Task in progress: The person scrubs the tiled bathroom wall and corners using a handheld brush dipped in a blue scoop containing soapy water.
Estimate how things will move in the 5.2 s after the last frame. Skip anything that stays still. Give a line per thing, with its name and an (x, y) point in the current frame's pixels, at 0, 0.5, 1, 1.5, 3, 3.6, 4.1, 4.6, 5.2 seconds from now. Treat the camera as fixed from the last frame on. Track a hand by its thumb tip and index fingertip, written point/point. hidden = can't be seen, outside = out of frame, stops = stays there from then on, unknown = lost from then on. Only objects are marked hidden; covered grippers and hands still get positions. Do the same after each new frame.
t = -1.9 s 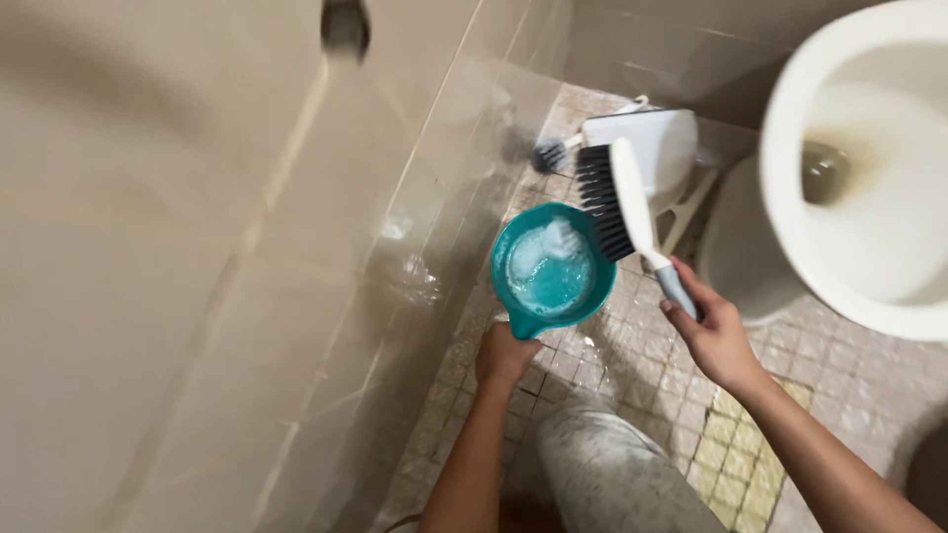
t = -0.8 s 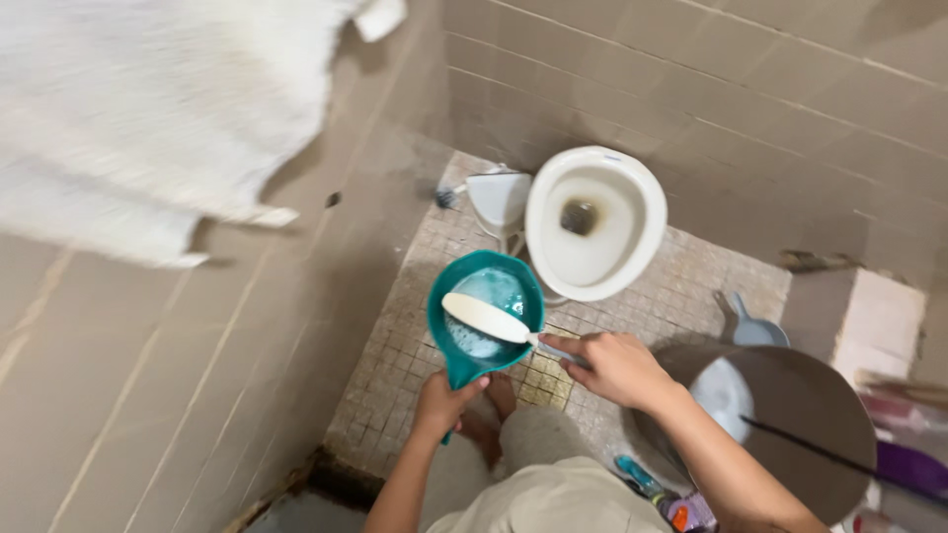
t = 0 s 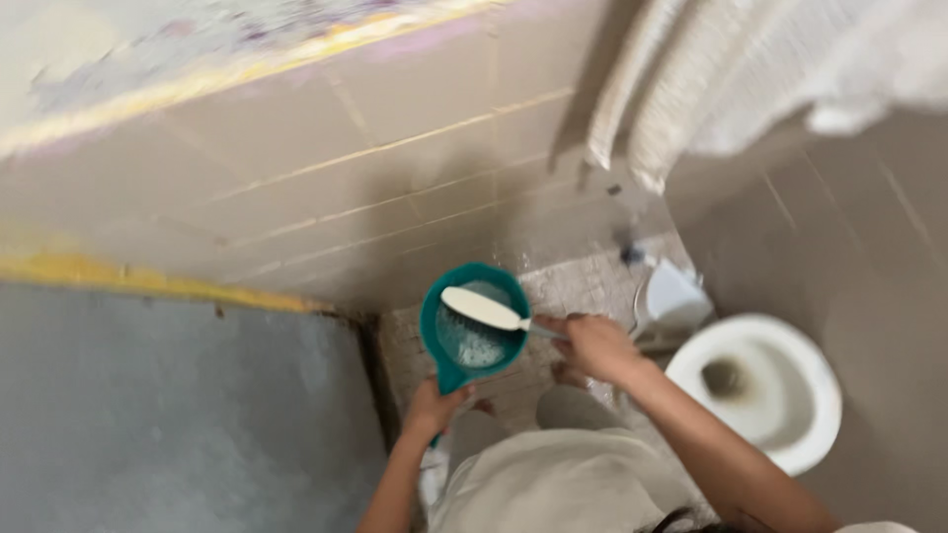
teal plastic water scoop: (474, 323) (415, 388) (404, 429) (432, 404) (444, 362) stops
white scrub brush with dark bristles: (490, 312) (417, 385) (404, 414) (434, 394) (389, 285) (496, 257) (506, 256) (399, 280) (486, 259)
left hand: (471, 386)/(458, 393) (457, 435)/(455, 452) (453, 456)/(465, 485) (476, 422)/(480, 442) (471, 378)/(476, 384) stops
right hand: (555, 344)/(533, 315) (481, 370)/(446, 365) (464, 389)/(436, 384) (481, 362)/(472, 363) (428, 274)/(408, 273) (535, 268)/(520, 255) (537, 268)/(545, 256) (429, 280)/(443, 277) (512, 272)/(516, 266)

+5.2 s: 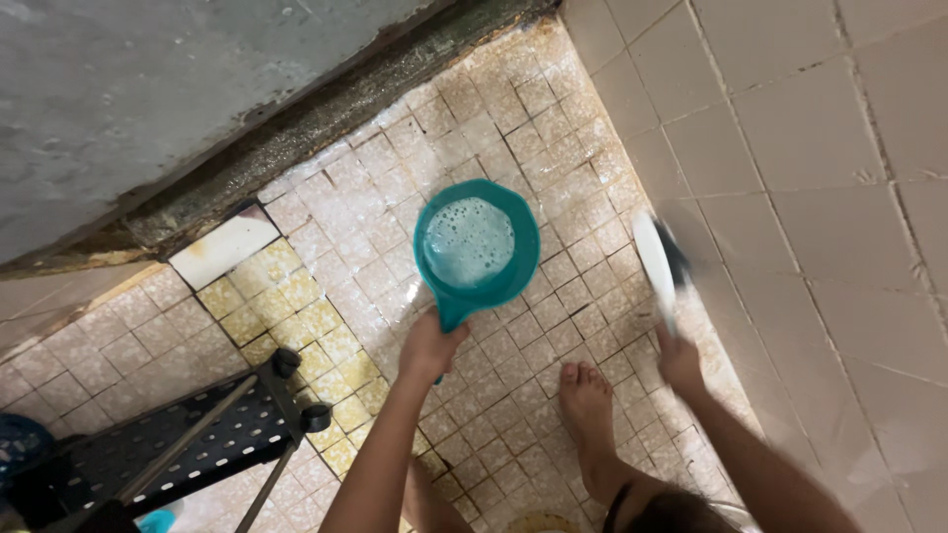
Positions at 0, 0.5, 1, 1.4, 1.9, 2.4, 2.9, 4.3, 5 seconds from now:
white scrub brush with dark bristles: (659, 268) (618, 197) (620, 202) (586, 109) (610, 52) (593, 74) (641, 45) (622, 46) (679, 35)
right hand: (654, 330)/(651, 321) (625, 273)/(622, 258) (628, 264)/(628, 270) (589, 181)/(595, 202) (606, 137)/(602, 166) (601, 141)/(603, 171) (626, 135)/(620, 168) (633, 129)/(628, 160) (666, 142)/(679, 102)

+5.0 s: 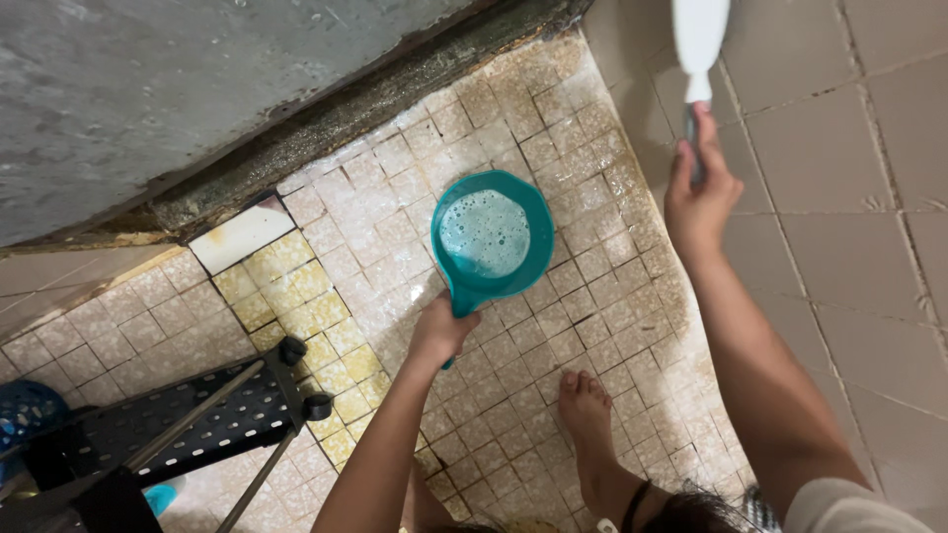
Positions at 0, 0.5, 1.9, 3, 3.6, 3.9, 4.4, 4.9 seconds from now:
white scrub brush with dark bristles: (699, 41) (635, 57) (675, 58) (664, 64) (632, 82) (633, 68) (626, 57) (620, 82)
right hand: (681, 149)/(696, 109) (642, 148)/(655, 116) (661, 158)/(664, 182) (650, 158)/(650, 189) (650, 161)/(650, 193) (649, 157)/(659, 183) (632, 153)/(641, 176) (646, 156)/(657, 175)

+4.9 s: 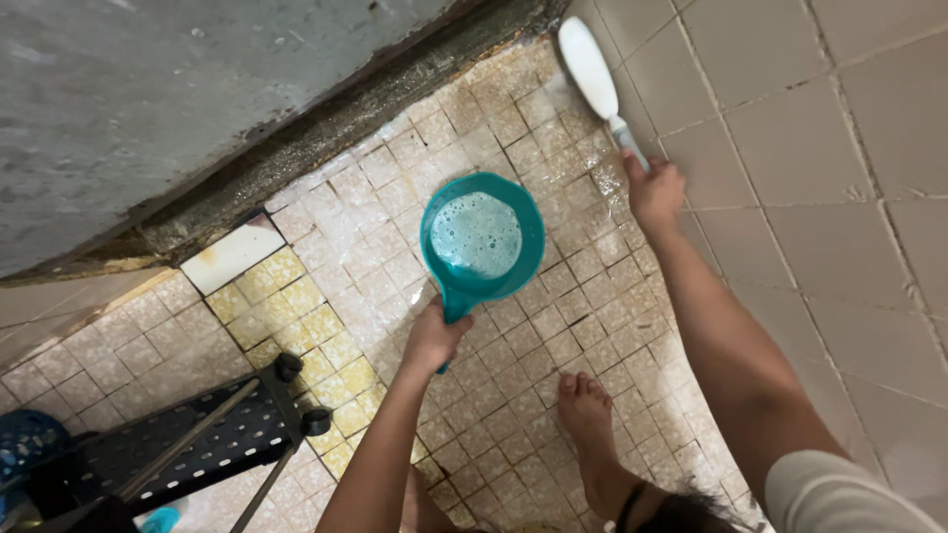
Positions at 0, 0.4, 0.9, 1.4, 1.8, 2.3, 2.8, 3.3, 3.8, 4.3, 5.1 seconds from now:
teal plastic water scoop: (481, 240) (480, 235) (479, 262) (476, 271) (472, 263) (476, 276) (510, 515) outside outside outside outside
white scrub brush with dark bristles: (595, 81) (615, 127) (645, 190) (716, 317) (741, 271) (790, 430) outside outside outside outside outside
left hand: (473, 318)/(460, 309) (471, 313)/(458, 302) (471, 337)/(458, 325) (463, 352)/(453, 340) (457, 361)/(451, 343) (460, 386)/(444, 377) outside outside outside outside outside
right hand: (627, 151)/(640, 168) (649, 192)/(659, 214) (681, 258)/(687, 278) (747, 375)/(765, 386) (783, 356)/(803, 367) (838, 501)/(845, 523) outside outside outside outside outside

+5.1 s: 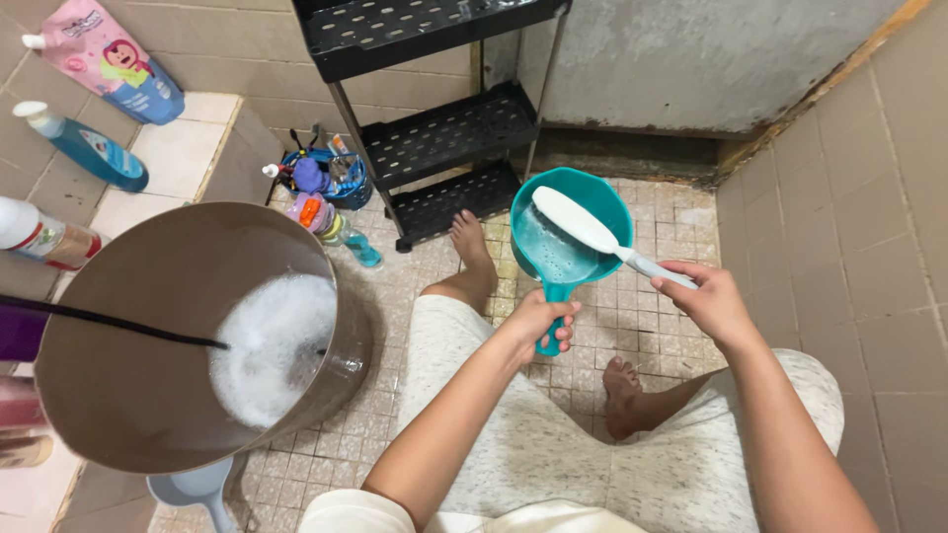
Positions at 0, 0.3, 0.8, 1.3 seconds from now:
teal plastic water scoop: (570, 231) (568, 175) outside outside
white scrub brush with dark bristles: (590, 230) (629, 168) (674, 151) (639, 186)
left hand: (578, 303)/(566, 311) (577, 257)/(570, 258) (506, 14)/(509, 17) outside
right hand: (655, 282)/(656, 270) (704, 249)/(691, 242) (708, 227)/(689, 227) (682, 236)/(673, 241)

